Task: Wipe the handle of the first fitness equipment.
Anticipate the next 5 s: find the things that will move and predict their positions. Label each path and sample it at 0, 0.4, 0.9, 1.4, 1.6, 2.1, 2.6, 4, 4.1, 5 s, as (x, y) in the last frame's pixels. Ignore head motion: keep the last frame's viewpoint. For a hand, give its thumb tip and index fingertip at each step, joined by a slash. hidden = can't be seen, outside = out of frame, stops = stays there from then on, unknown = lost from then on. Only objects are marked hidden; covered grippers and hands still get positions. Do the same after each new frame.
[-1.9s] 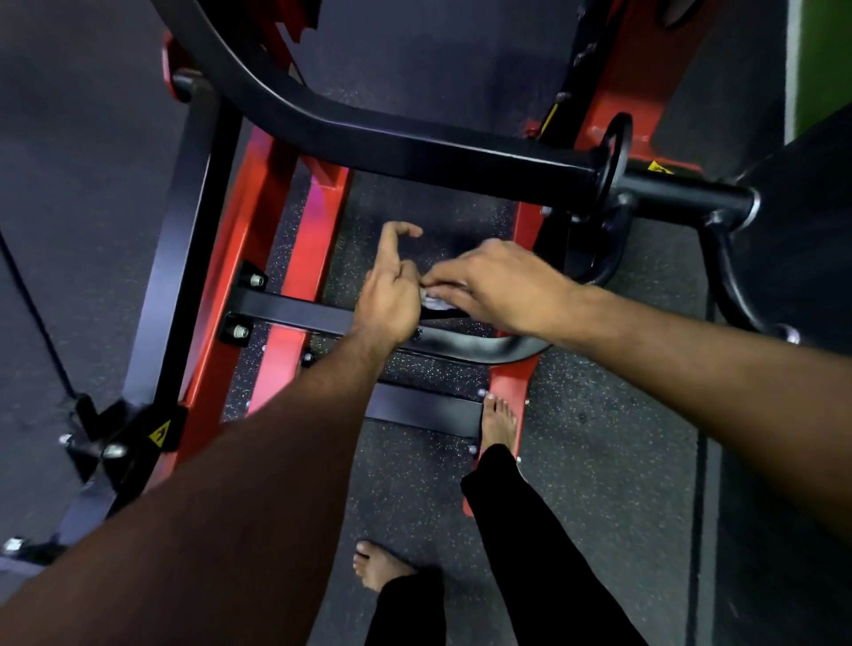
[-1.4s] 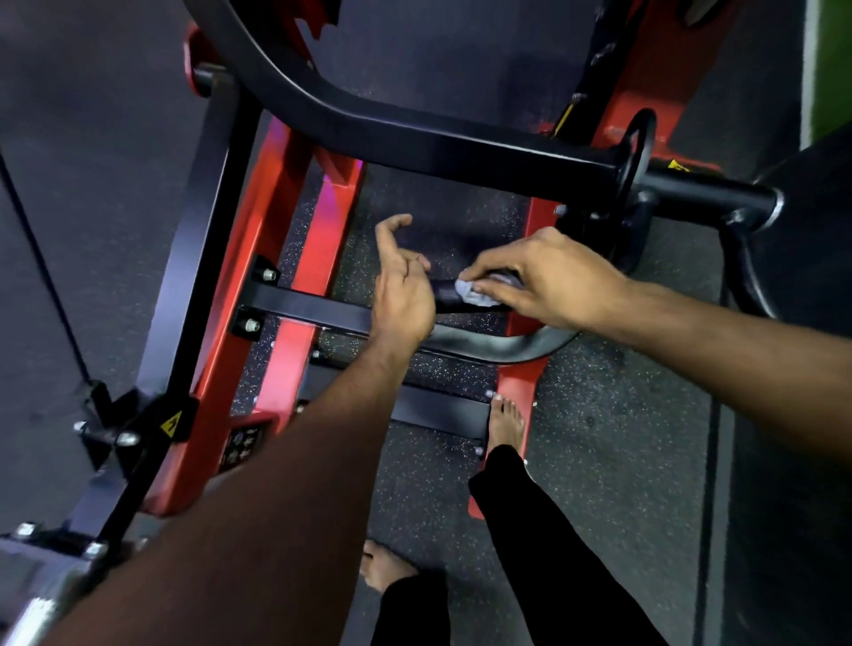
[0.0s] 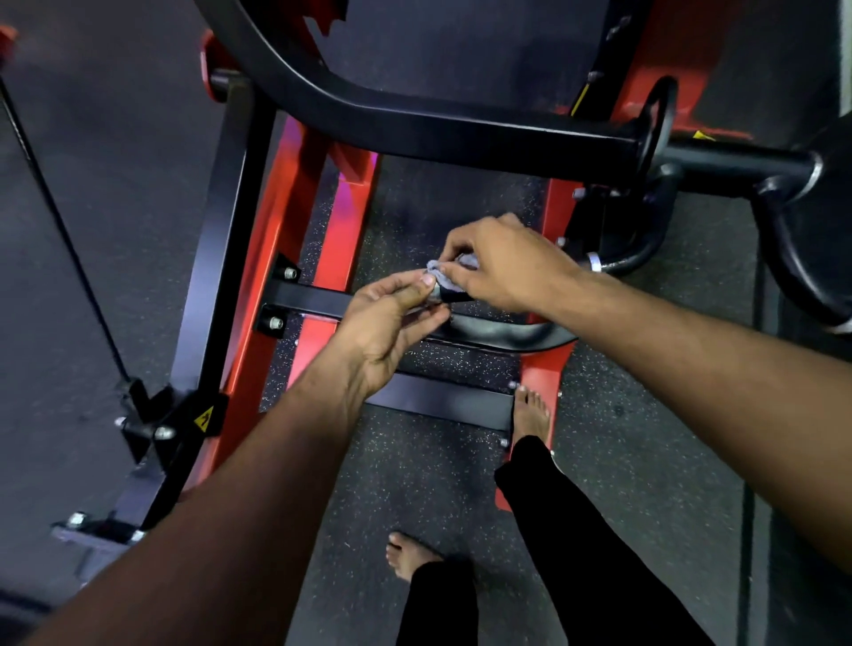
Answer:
pale blue-grey cleaning wipe: (449, 273) (448, 276) (439, 268) (448, 269) (466, 260) (495, 349) (473, 317) (545, 300) (560, 301) (545, 298)
left hand: (432, 288)/(437, 280) (453, 309)/(435, 285) (465, 301)/(425, 289) (461, 304)/(432, 284) (463, 307)/(430, 280) (534, 205)/(523, 220) (525, 195)/(511, 203) (527, 193)/(510, 204) (527, 193)/(510, 204) (527, 194)/(514, 199)
right hand: (443, 266)/(445, 273) (441, 270)/(443, 270) (434, 259)/(445, 269) (434, 265)/(442, 263) (458, 256)/(469, 261) (507, 345)/(499, 333) (479, 304)/(491, 301) (554, 299)/(575, 300) (586, 293)/(593, 307) (586, 285)/(556, 264)

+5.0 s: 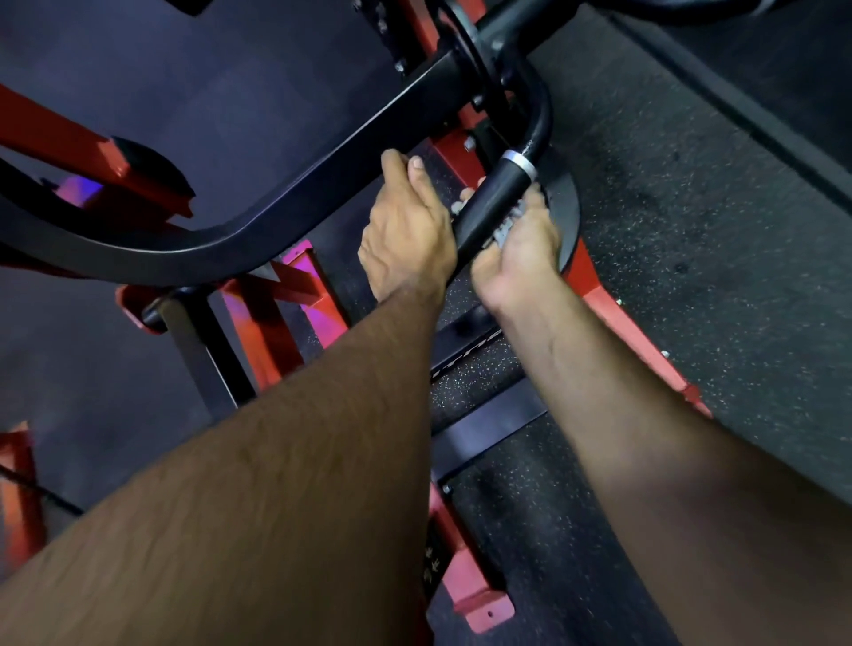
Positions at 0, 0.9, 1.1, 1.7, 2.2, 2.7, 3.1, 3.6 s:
pale blue-grey cleaning wipe: (506, 224) (465, 291) (446, 325) (524, 212) (485, 245) (468, 284) (534, 205) hidden
left hand: (408, 161)/(406, 178) (407, 163)/(413, 188) (408, 162)/(414, 191) (403, 162)/(405, 183) (400, 160)/(404, 183) (400, 164)/(402, 179) (398, 162)/(396, 170) (377, 277)/(429, 305)
right hand: (527, 182)/(486, 190) (472, 277)/(454, 268) (442, 310)/(437, 290) (556, 150)/(493, 146) (514, 187)/(471, 191) (487, 234)/(457, 241) (543, 190)/(535, 175) (461, 201)/(473, 191)

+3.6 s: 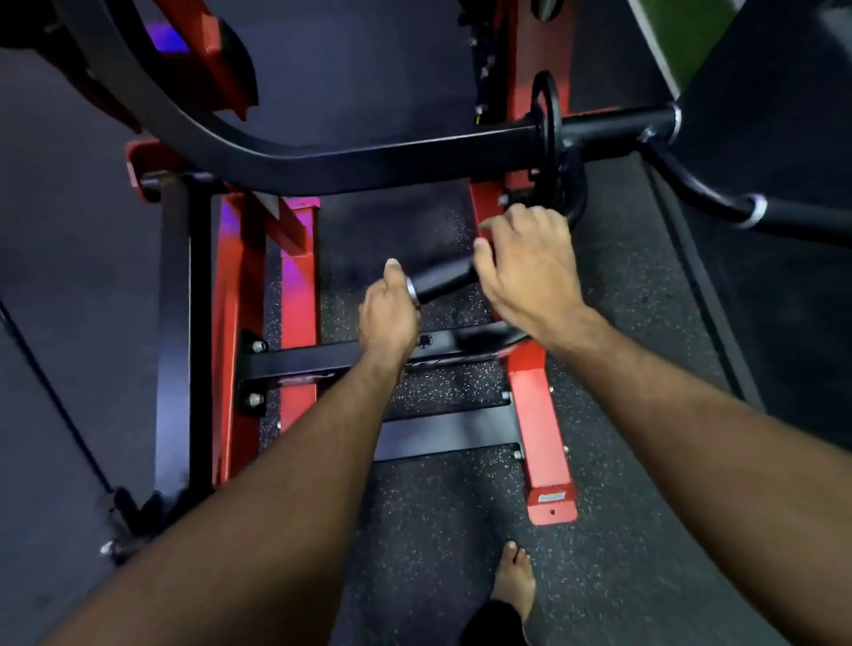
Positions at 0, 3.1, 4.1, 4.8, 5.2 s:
pale blue-grey cleaning wipe: hidden (426, 316) (369, 308) hidden hidden
left hand: (391, 259)/(417, 304) (383, 272)/(401, 285) (355, 295)/(396, 310) unknown
right hand: (487, 237)/(498, 235) (425, 315)/(428, 298) (380, 308)/(359, 277) unknown

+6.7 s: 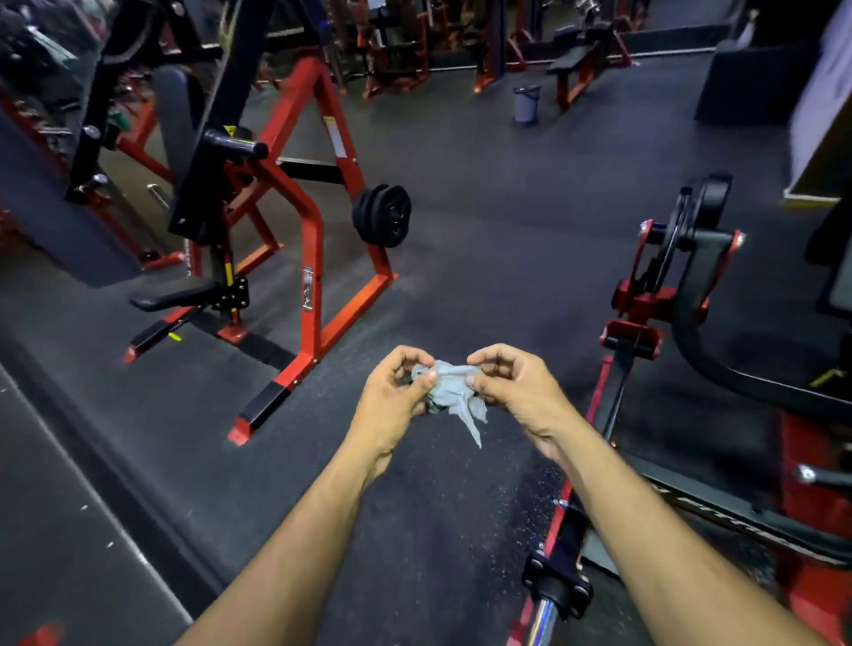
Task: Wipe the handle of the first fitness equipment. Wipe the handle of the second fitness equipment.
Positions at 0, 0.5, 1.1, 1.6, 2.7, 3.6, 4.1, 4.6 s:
pale blue-grey cleaning wipe: (454, 393) (375, 352) (281, 314) (145, 270) (96, 217) (98, 201) (151, 203) (167, 192)
left hand: (433, 376)/(433, 374) (371, 367)/(378, 323) (274, 326)/(283, 294) (147, 283)/(142, 250) (97, 227)/(89, 208) (100, 213)/(95, 190) (135, 209)/(138, 187) (159, 207)/(175, 196)
right hand: (468, 383)/(469, 367) (396, 337)/(386, 329) (301, 304)/(288, 289) (152, 271)/(152, 254) (106, 218)/(99, 207) (93, 193)/(96, 198) (154, 196)/(154, 199) (166, 189)/(175, 184)

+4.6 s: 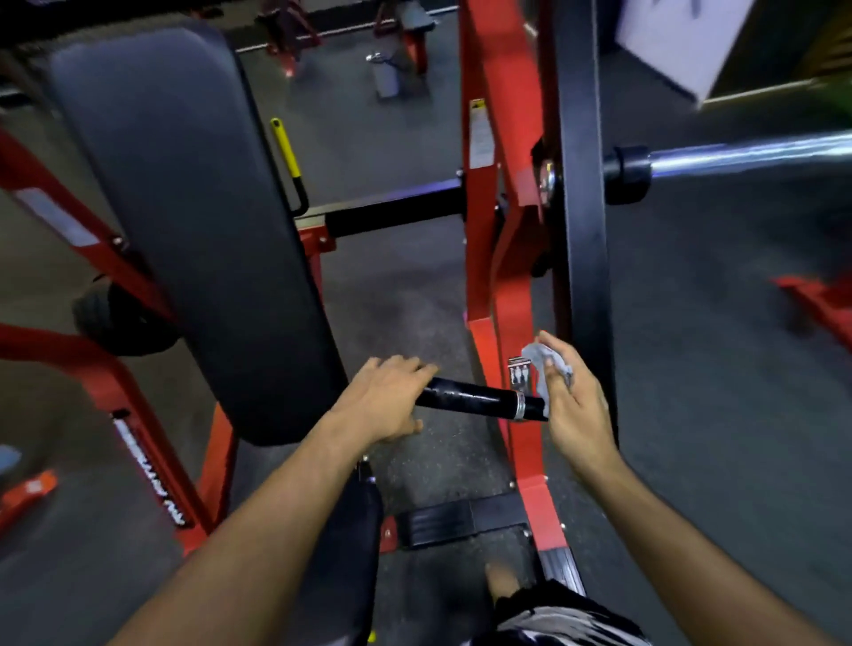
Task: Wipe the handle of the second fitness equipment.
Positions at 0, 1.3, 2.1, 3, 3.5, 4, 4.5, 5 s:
pale blue-grey cleaning wipe: (546, 366) hidden (497, 393) (489, 414) (469, 405) (474, 410) (473, 409) (483, 413)
left hand: (423, 421)/(434, 367) (422, 406)/(428, 386) (423, 407)/(424, 387) (422, 406)/(422, 389) (421, 407)/(425, 388) (420, 406)/(420, 390) (422, 406)/(425, 387) (423, 406)/(427, 386)
right hand: (549, 359)/(540, 335) (500, 380)/(507, 401) (495, 391)/(493, 377) (500, 398)/(507, 390) (475, 397)/(479, 387) (487, 398)/(486, 392) (482, 391)/(483, 396) (494, 398)/(494, 394)

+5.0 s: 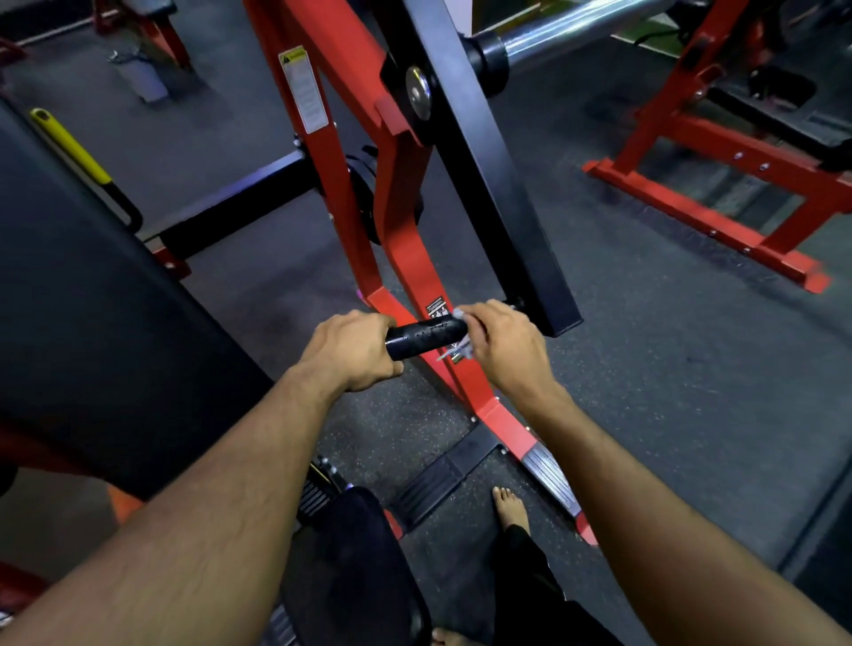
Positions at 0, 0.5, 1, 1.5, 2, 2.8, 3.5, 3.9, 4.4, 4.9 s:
pale blue-grey cleaning wipe: (459, 336) (460, 333) (464, 312) (462, 320) hidden hidden hidden hidden (462, 324) hidden
right hand: (465, 314)/(460, 314) (469, 317)/(462, 313) (479, 311)/(465, 295) (474, 326)/(467, 315) (439, 307)/(448, 324) (470, 332)/(454, 307) (436, 304)/(462, 324) (473, 330)/(456, 306) (460, 323)/(460, 314) (459, 296)/(451, 305)

